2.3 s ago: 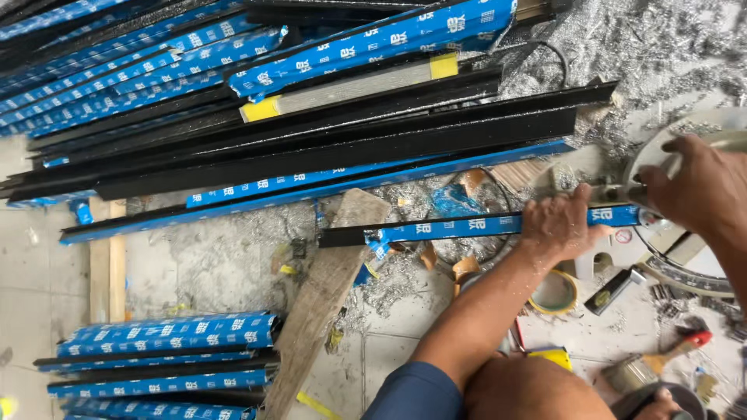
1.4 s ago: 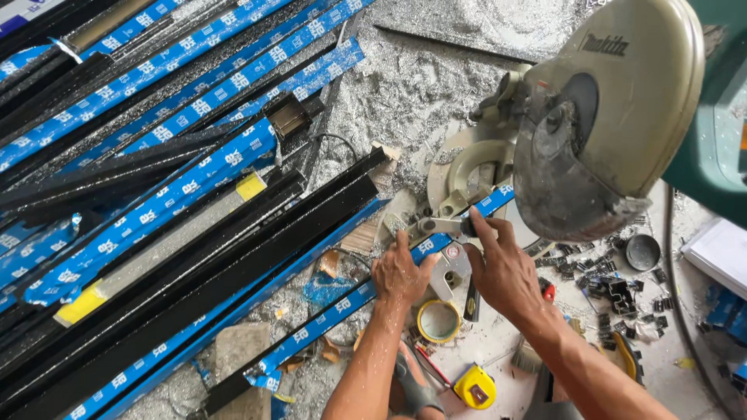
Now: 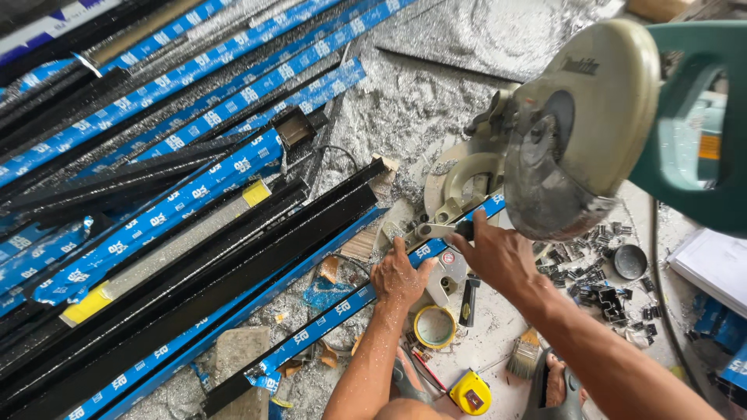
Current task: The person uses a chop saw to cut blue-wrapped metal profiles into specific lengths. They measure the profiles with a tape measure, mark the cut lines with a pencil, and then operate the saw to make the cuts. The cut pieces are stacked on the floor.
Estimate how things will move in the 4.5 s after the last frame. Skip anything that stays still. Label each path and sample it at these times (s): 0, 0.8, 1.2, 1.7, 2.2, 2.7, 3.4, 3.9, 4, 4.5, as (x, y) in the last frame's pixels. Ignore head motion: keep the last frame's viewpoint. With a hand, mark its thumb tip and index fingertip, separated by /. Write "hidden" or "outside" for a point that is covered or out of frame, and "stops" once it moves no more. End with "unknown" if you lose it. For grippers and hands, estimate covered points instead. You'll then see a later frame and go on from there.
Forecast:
teal and beige chop saw: (607, 117) (607, 117) (607, 117) (607, 117) (582, 119) (585, 145) (565, 197) stops
saw clamp with black knob: (465, 231) (467, 229) (462, 231) (466, 233) (475, 245) stops
left hand: (432, 259)/(403, 249) (436, 259)/(395, 240) (435, 261)/(395, 242) (434, 261)/(392, 243) (433, 266)/(389, 237) (431, 264)/(387, 236) (444, 270)/(398, 245) (434, 265)/(398, 248) stops
right hand: (451, 236)/(474, 231) (453, 238)/(467, 231) (451, 239)/(462, 233) (466, 239)/(470, 234) (718, 152)/outside (686, 221)/outside (584, 296)/(648, 253) (581, 295)/(641, 253) stops

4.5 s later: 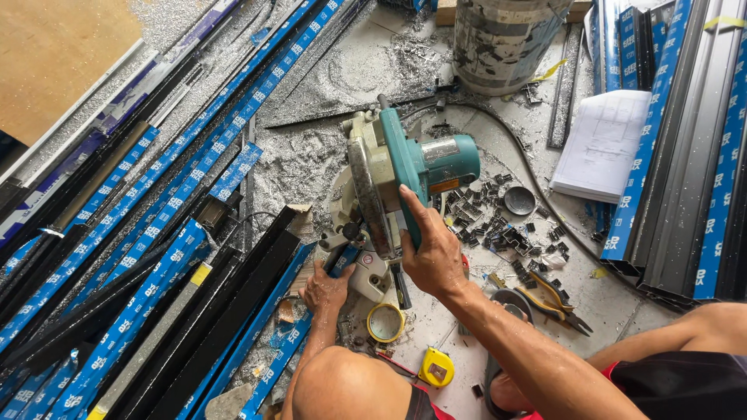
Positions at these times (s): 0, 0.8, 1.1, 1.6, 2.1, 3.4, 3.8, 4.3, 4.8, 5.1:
blue-wrapped black metal profile: (307, 318) (302, 326) (302, 323) (302, 326) (303, 325) (304, 326) (306, 324) (302, 330) (299, 333) (297, 337)
teal and beige chop saw: (399, 169) (399, 176) (399, 178) (399, 179) (400, 184) (395, 117) (395, 117) (395, 117) (386, 113) (403, 151)
small metal offcut: hidden hidden hidden hidden hidden (396, 202) (451, 207) outside hidden hidden
right hand: (405, 233)/(404, 188) (406, 241)/(406, 202) (408, 244)/(407, 210) (409, 248)/(408, 216) (410, 253)/(410, 226) (392, 211)/(398, 194) (457, 222)/(452, 208) outside (344, 119)/(358, 78) (377, 186)/(363, 116)

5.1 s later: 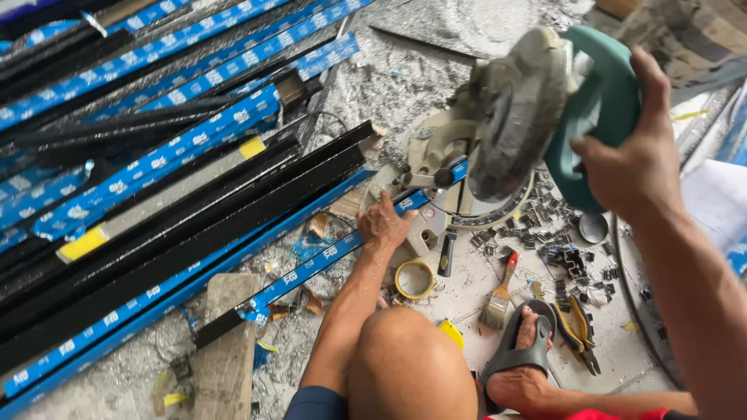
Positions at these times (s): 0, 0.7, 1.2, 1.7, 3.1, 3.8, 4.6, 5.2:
blue-wrapped black metal profile: (333, 252) (334, 254) (328, 254) (331, 254) (402, 206) (384, 218) (355, 238) (351, 246)
teal and beige chop saw: (566, 117) (539, 137) (521, 139) (526, 146) (544, 99) stops
paint-stained plastic bucket: (689, 44) hidden hidden hidden outside outside outside outside
left hand: (415, 210)/(384, 192) (415, 211)/(386, 191) (412, 212)/(388, 198) (413, 211)/(386, 193) (406, 211)/(362, 199) (388, 223)/(346, 211) (416, 208)/(373, 203) (415, 213)/(373, 204)
right hand: (579, 140)/(632, 50) (528, 204)/(566, 156) (507, 223)/(539, 190) (508, 227)/(542, 194) outside outside outside outside

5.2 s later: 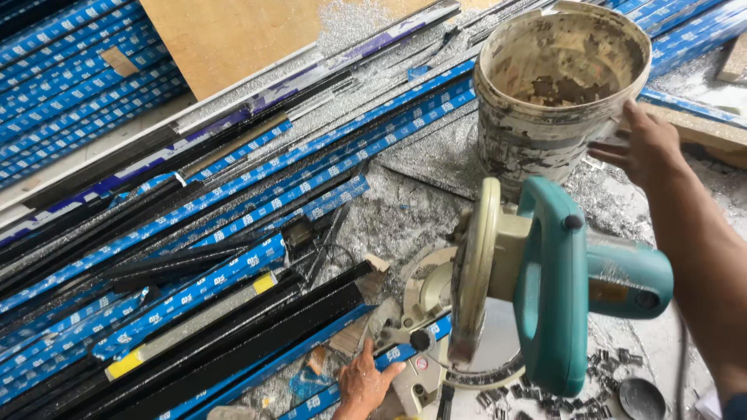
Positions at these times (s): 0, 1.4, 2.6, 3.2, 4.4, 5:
blue-wrapped black metal profile: (323, 398) (313, 396) (493, 349) (463, 353) stops
left hand: (404, 358)/(368, 337) (371, 381)/(349, 356) outside/(359, 406) outside outside outside
right hand: (625, 103)/(626, 113) (407, 342)/(411, 317) (541, 319)/(543, 322) outside (544, 338)/(542, 337) (545, 324)/(545, 323)

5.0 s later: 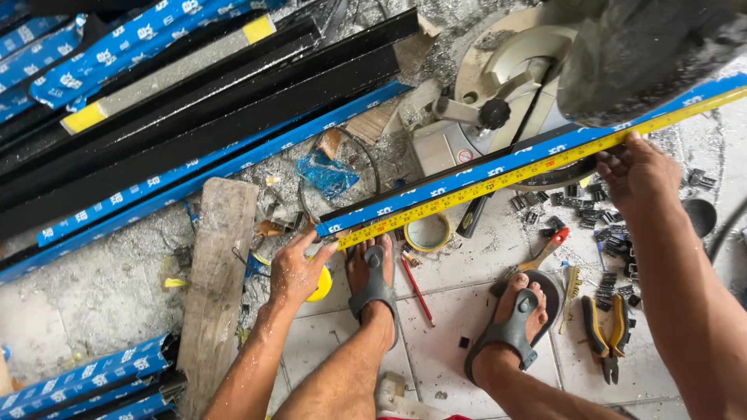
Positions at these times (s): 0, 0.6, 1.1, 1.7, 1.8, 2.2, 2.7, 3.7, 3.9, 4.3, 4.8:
yellow tape measure: (315, 282) (315, 278) (325, 274) stops
red pencil: (417, 291) (417, 291) (425, 272) (432, 310) (439, 298) (470, 281) (471, 280) (513, 226) (517, 222) (528, 207) (496, 179)
left hand: (335, 246)/(316, 232) (327, 235)/(318, 231) (336, 230)/(325, 227) (341, 228)/(330, 225) (341, 228)/(330, 225) (338, 229)/(330, 225) stops
right hand: (629, 136)/(628, 136) (462, 264)/(458, 255) (448, 287)/(432, 276) (447, 291)/(438, 286) (444, 290)/(439, 288) (441, 277)/(437, 281) (441, 277)/(435, 277) (466, 231)/(458, 227) (469, 228)/(461, 223) (472, 208)/(463, 203) (452, 191)/(446, 187)

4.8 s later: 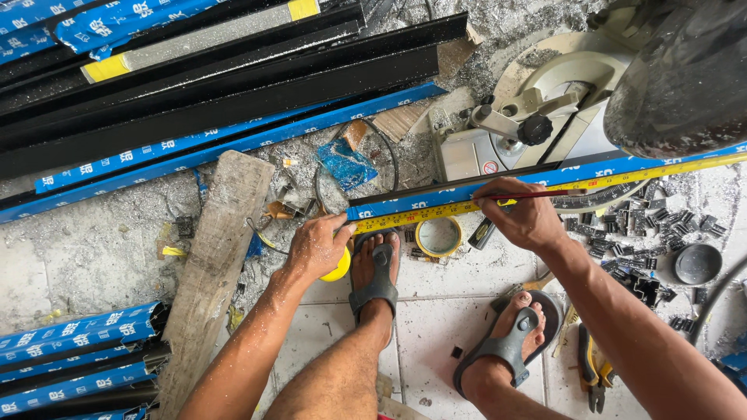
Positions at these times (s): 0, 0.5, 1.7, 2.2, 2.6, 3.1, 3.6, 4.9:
yellow tape measure: (336, 264) (336, 264) (335, 265) (333, 265) (334, 264) (333, 264) (333, 265) (399, 299)
red pencil: (529, 195) (520, 196) (519, 196) (519, 195) (516, 195) (513, 195) (513, 196) (430, 307)
left hand: (350, 224)/(346, 215) (349, 224)/(348, 215) (349, 225)/(346, 216) (349, 224)/(346, 215) (348, 225)/(347, 215) (349, 225)/(346, 216) (348, 224)/(345, 216) (435, 260)/(421, 259)
right hand: (480, 200)/(474, 195) (478, 201)/(472, 196) (476, 202)/(472, 196) (477, 202)/(472, 197) (478, 203)/(472, 200) (479, 203)/(472, 201) (479, 203)/(473, 201) (574, 191)/(576, 161)

